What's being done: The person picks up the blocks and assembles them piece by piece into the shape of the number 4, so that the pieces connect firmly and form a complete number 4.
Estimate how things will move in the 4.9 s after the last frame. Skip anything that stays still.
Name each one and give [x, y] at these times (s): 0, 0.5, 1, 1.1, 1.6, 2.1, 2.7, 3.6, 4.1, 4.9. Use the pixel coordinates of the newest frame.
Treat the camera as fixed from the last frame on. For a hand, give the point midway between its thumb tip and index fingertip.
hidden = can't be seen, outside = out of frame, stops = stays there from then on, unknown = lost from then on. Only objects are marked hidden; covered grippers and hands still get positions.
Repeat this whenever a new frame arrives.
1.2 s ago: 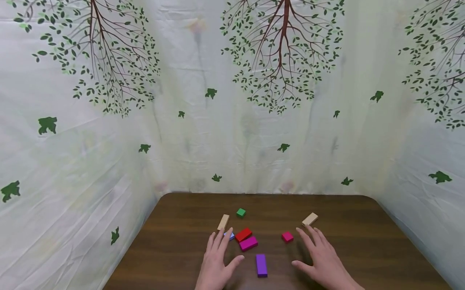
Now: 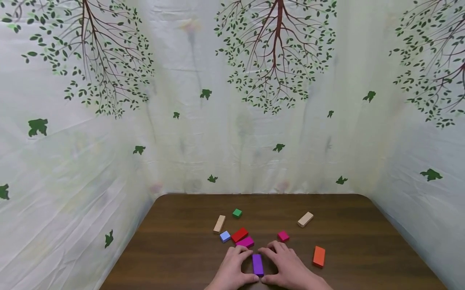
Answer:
right hand: [252, 264] [252, 266] [253, 264] [253, 264] [254, 261] [256, 260] [256, 261] [269, 247] [292, 241] [303, 251]

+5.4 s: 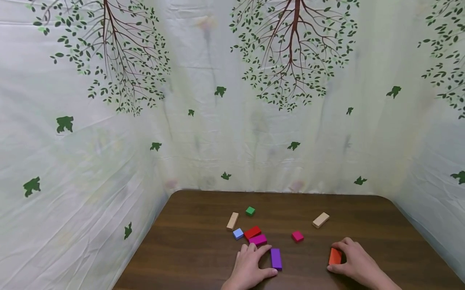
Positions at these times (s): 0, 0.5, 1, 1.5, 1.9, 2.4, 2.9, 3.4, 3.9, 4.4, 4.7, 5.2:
orange rectangular block: [335, 258] [335, 257] [335, 256] [331, 253] [328, 250] [313, 243] [295, 237] [284, 236] [278, 239] [275, 240] stops
right hand: [321, 257] [321, 257] [321, 256] [317, 252] [314, 249] [300, 242] [282, 236] [272, 234] [266, 237] stops

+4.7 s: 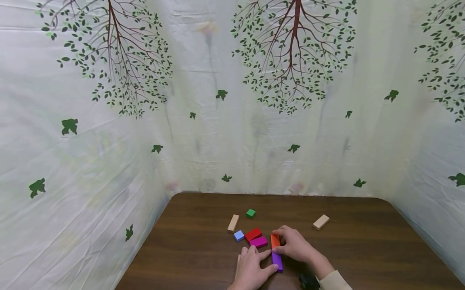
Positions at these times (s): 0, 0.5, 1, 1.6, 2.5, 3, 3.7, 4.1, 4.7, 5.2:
right hand: [265, 241] [265, 240] [265, 241] [266, 239] [285, 227] [288, 237] [289, 239] [288, 239] [288, 239] [283, 235]

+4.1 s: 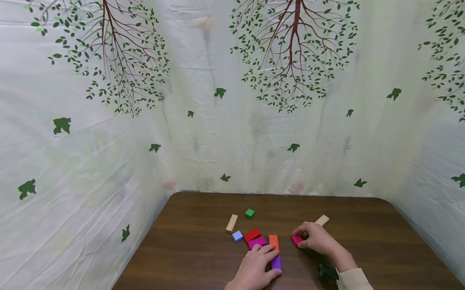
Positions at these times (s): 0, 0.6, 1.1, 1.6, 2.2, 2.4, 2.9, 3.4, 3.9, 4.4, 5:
small pink square block: [297, 239] [296, 238] [292, 235] [286, 231] [276, 229] [275, 229] [273, 231] stops
right hand: [288, 240] [287, 240] [282, 236] [276, 232] [267, 230] [265, 231] [264, 231] [263, 232] stops

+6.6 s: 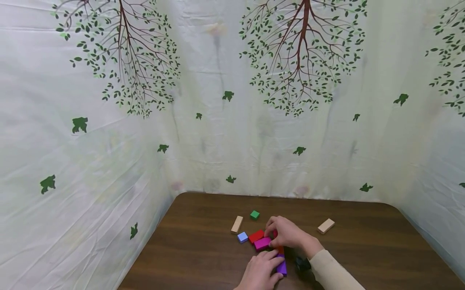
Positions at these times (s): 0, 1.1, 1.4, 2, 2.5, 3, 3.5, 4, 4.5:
magenta rectangular block: [262, 243] [278, 230] [284, 229] [291, 232] stops
right hand: [260, 241] [276, 230] [282, 229] [288, 232] [288, 234] [287, 234] [286, 234] [289, 228] [304, 217]

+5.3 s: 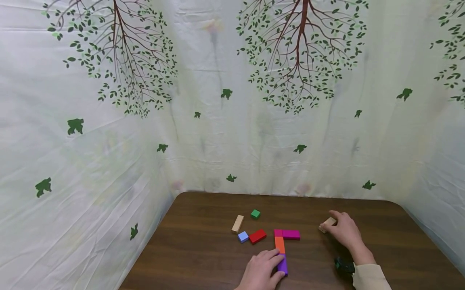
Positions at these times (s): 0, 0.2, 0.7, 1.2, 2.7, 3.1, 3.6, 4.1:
plain wooden rectangular block: [328, 224] [328, 223] [328, 223] [327, 222] [319, 219] [306, 215] [291, 213] [281, 216]
right hand: [318, 217] [319, 218] [320, 220] [318, 220] [310, 212] [297, 208] [282, 208] [272, 211]

